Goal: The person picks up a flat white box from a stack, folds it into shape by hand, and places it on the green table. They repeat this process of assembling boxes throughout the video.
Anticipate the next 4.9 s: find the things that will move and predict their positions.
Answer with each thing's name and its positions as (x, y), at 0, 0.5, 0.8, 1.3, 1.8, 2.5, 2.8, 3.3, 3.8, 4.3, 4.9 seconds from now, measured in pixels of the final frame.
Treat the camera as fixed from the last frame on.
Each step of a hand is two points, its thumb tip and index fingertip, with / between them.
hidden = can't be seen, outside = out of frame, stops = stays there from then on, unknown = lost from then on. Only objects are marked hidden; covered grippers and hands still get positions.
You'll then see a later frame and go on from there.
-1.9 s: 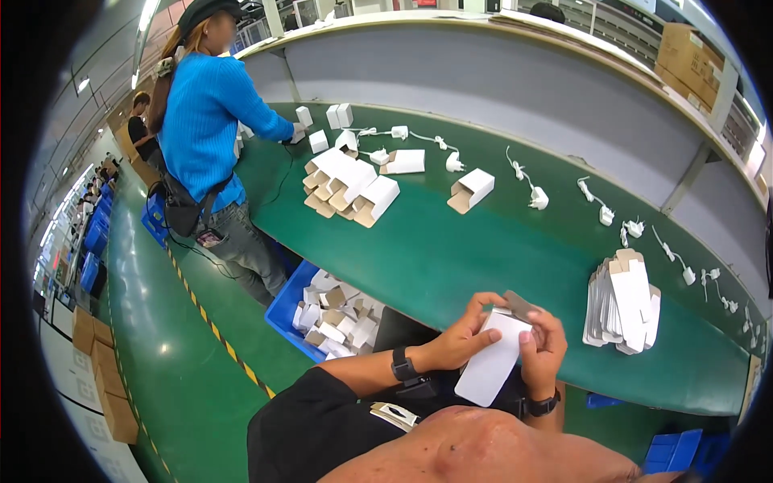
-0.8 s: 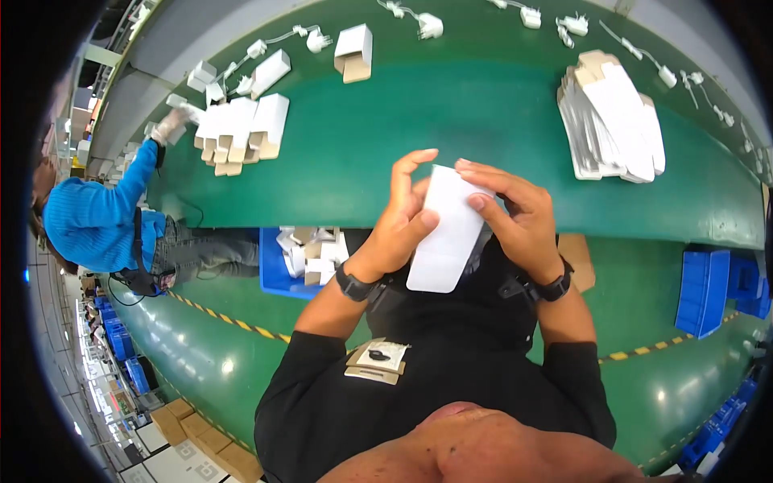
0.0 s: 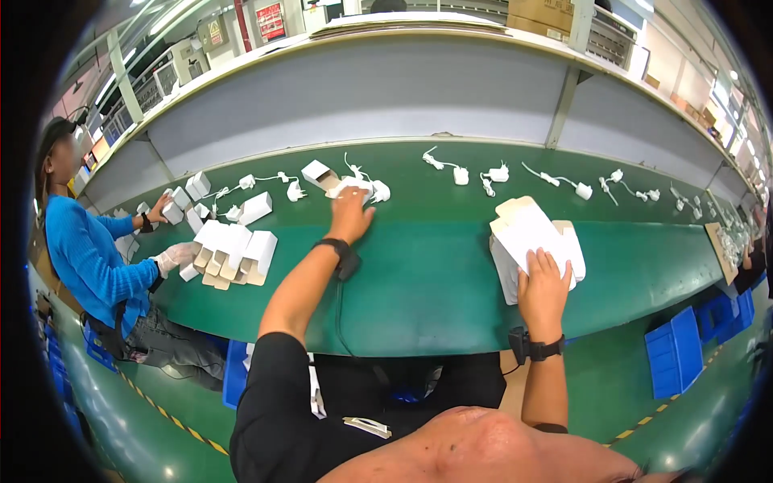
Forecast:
white cardboard box: (350, 188) (303, 191) stops
white cardboard box: (531, 239) (406, 267) (409, 344) (435, 353) (423, 352) (425, 355) (432, 332) (367, 209) (354, 201) stops
white cardboard box: hidden hidden hidden hidden hidden hidden (536, 235) (547, 234) (544, 236) (422, 345) (455, 373)
left hand: (371, 209)/(368, 193) (410, 304)/(420, 259) (390, 373)/(419, 330) (418, 352)/(410, 300) (414, 348)/(401, 303) (414, 354)/(417, 312) (422, 328)/(428, 297) (383, 219)/(380, 197) (469, 296)/(467, 261) (424, 370)/(431, 306) (464, 366)/(456, 302)
right hand: (527, 271)/(533, 252) (426, 331)/(428, 306) (425, 336)/(432, 310) (454, 332)/(450, 312) (445, 332)/(439, 325) (448, 336)/(438, 324) (456, 325)/(448, 305) (548, 264)/(551, 251) (545, 262)/(545, 249) (455, 341)/(463, 321) (493, 336)/(495, 317)

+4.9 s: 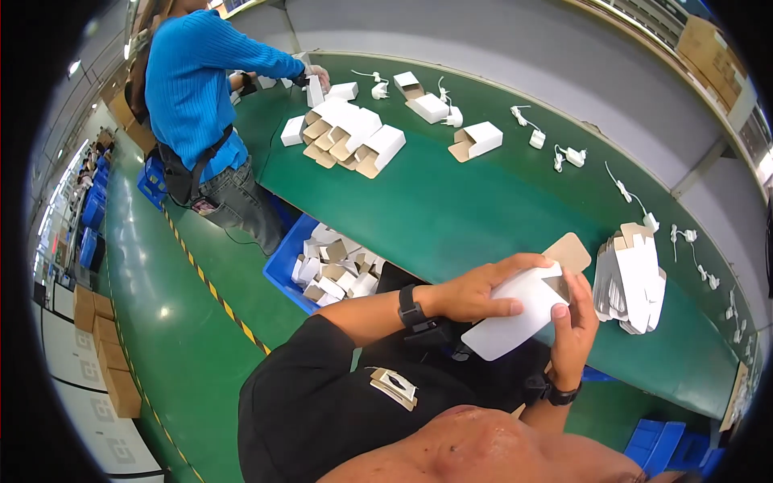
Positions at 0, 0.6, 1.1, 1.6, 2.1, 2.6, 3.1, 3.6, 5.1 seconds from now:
white cardboard box: (519, 308) (518, 291) (525, 295) (534, 183) (496, 124) (484, 119) stops
white cardboard box: hidden hidden hidden (645, 242) (645, 249) (547, 225) (526, 331) (534, 316) (521, 327)
left hand: (519, 314)/(540, 255) (502, 299)/(504, 241) (499, 304)/(513, 257) (514, 201)/(527, 168) (508, 160)/(518, 144) (540, 267)/(548, 216) (503, 363)/(550, 287) (524, 324)/(534, 247) (501, 311)/(516, 274)
right hand: (556, 300)/(563, 285) (535, 287)/(531, 277) (529, 295)/(529, 281) (608, 274)/(627, 258) (643, 282)/(649, 274) (531, 282)/(537, 267) (547, 338)/(560, 318) (552, 340)/(557, 317) (539, 321)/(542, 302)

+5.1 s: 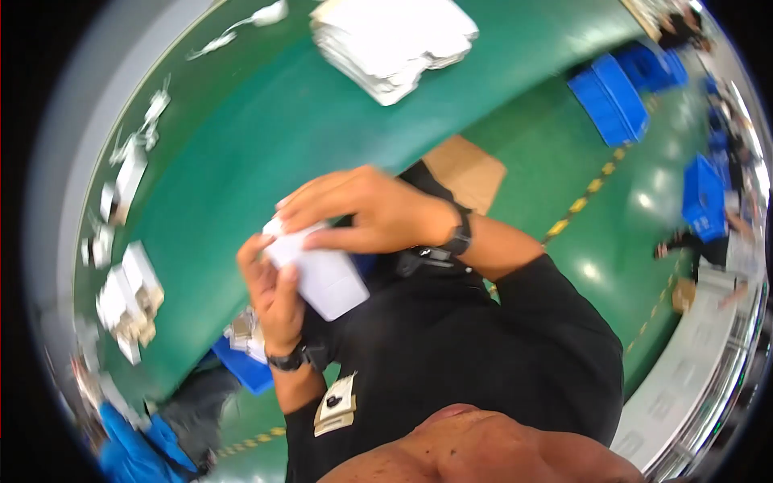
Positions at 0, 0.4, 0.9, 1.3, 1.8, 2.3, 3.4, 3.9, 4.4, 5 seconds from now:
white cardboard box: (316, 268) (190, 126) (173, 142) stops
white cardboard box: (380, 30) (399, 4) (428, 7) (321, 88) (356, 246) (385, 212) (443, 265) (459, 242) (500, 231) (514, 158)
left hand: (297, 269)/(264, 229) (190, 155)/(177, 116) (230, 114)/(214, 94) (345, 146)/(317, 77) (378, 248)/(326, 172) (370, 184)/(333, 132) (454, 240)/(421, 189) (472, 222)/(453, 180) (501, 200)/(491, 163) (483, 177)/(446, 129)
right hand: (316, 245)/(296, 229) (381, 63)/(396, 23) (425, 47)/(423, 35) (390, 143)/(382, 122) (403, 181)/(382, 159) (400, 113)/(356, 111) (442, 165)/(427, 158) (452, 149)/(439, 141) (488, 157)/(461, 144) (494, 146)/(488, 124)

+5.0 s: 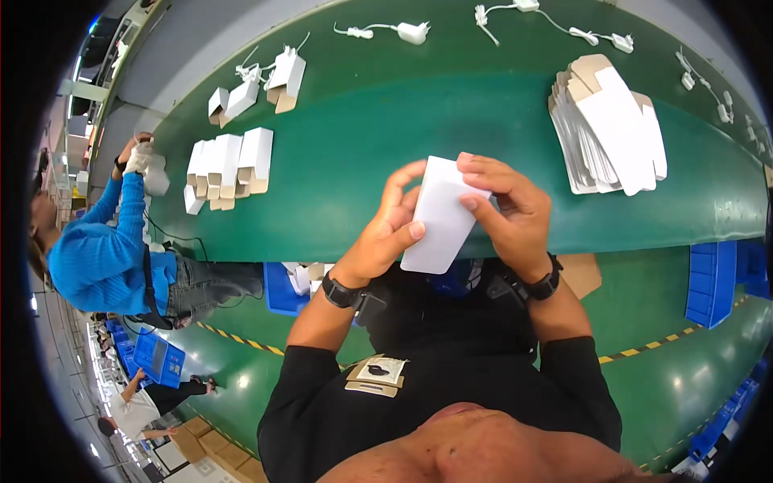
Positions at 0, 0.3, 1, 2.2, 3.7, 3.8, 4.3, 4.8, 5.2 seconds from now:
white cardboard box: (443, 215) (339, 69) (320, 75) stops
white cardboard box: (616, 121) (616, 121) (558, 125) (476, 307) (416, 54) (397, 53) (402, 49) stops
white cardboard box: hidden hidden hidden (657, 145) (646, 118) (646, 118) (523, 161) (495, 280) (518, 278)
left hand: (426, 222)/(425, 165) (355, 93)/(341, 62) (506, 201)/(490, 131) (464, 265)/(444, 184) (408, 69)/(409, 40) (408, 71)/(402, 45) (485, 200)/(483, 126) (462, 285)/(456, 197) (484, 255)/(473, 177)
right hand: (464, 201)/(464, 176) (581, 141)/(612, 99) (578, 179)/(577, 152) (510, 250)/(494, 232) (625, 158)/(636, 142) (621, 156)/(629, 143) (492, 233)/(502, 208) (507, 284)/(508, 232) (534, 234)/(524, 209)

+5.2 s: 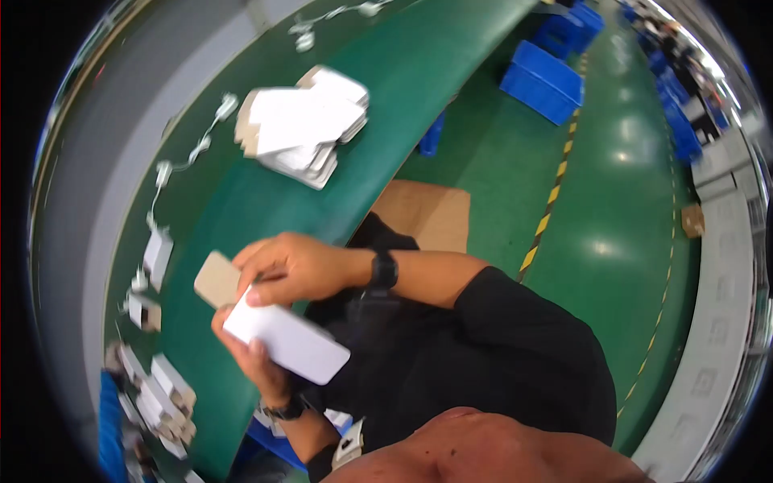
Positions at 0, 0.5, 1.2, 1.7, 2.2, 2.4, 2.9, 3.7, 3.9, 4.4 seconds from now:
white cardboard box: (275, 328) (270, 338) (283, 324) (280, 284) (188, 192) (173, 199) stops
white cardboard box: (290, 120) (290, 120) (290, 120) (290, 120) (293, 108) (287, 103) (242, 265) (317, 281) (317, 273) (308, 269)
left hand: (254, 334)/(230, 293) (284, 330)/(234, 308) (274, 324)/(241, 294) (256, 286)/(240, 260) (194, 202)/(181, 182) (203, 193)/(188, 178) (261, 294)/(238, 253) (291, 288)/(267, 252) (292, 282)/(263, 258) (329, 274)/(273, 245)
right hand: (262, 296)/(248, 288) (281, 297)/(267, 291) (275, 301)/(259, 289) (269, 264)/(260, 256) (314, 141)/(305, 114) (317, 128)/(306, 111) (275, 291)/(259, 267) (300, 251)/(282, 241) (299, 244)/(281, 232) (319, 239)/(308, 236)

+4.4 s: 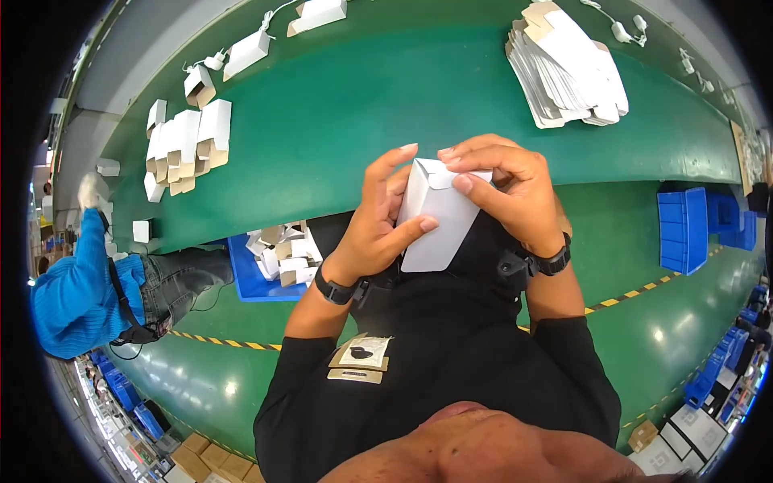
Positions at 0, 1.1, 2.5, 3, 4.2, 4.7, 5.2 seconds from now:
white cardboard box: (440, 215) (436, 60) outside stops
white cardboard box: (574, 54) (574, 54) (454, 75) (475, 234) (492, 221) (491, 191) (486, 47)
left hand: (434, 220)/(406, 140) (417, 44)/(414, 10) (446, 130)/(435, 69) (444, 244)/(449, 149) (476, 229)/(473, 156) (479, 191)/(484, 143) (478, 66)/(470, 20)
right hand: (461, 183)/(452, 169) (547, 95)/(553, 63) (451, 164)/(467, 128) (497, 221)/(500, 183) (512, 188)/(508, 174) (506, 174)/(498, 159) (584, 114)/(595, 91)

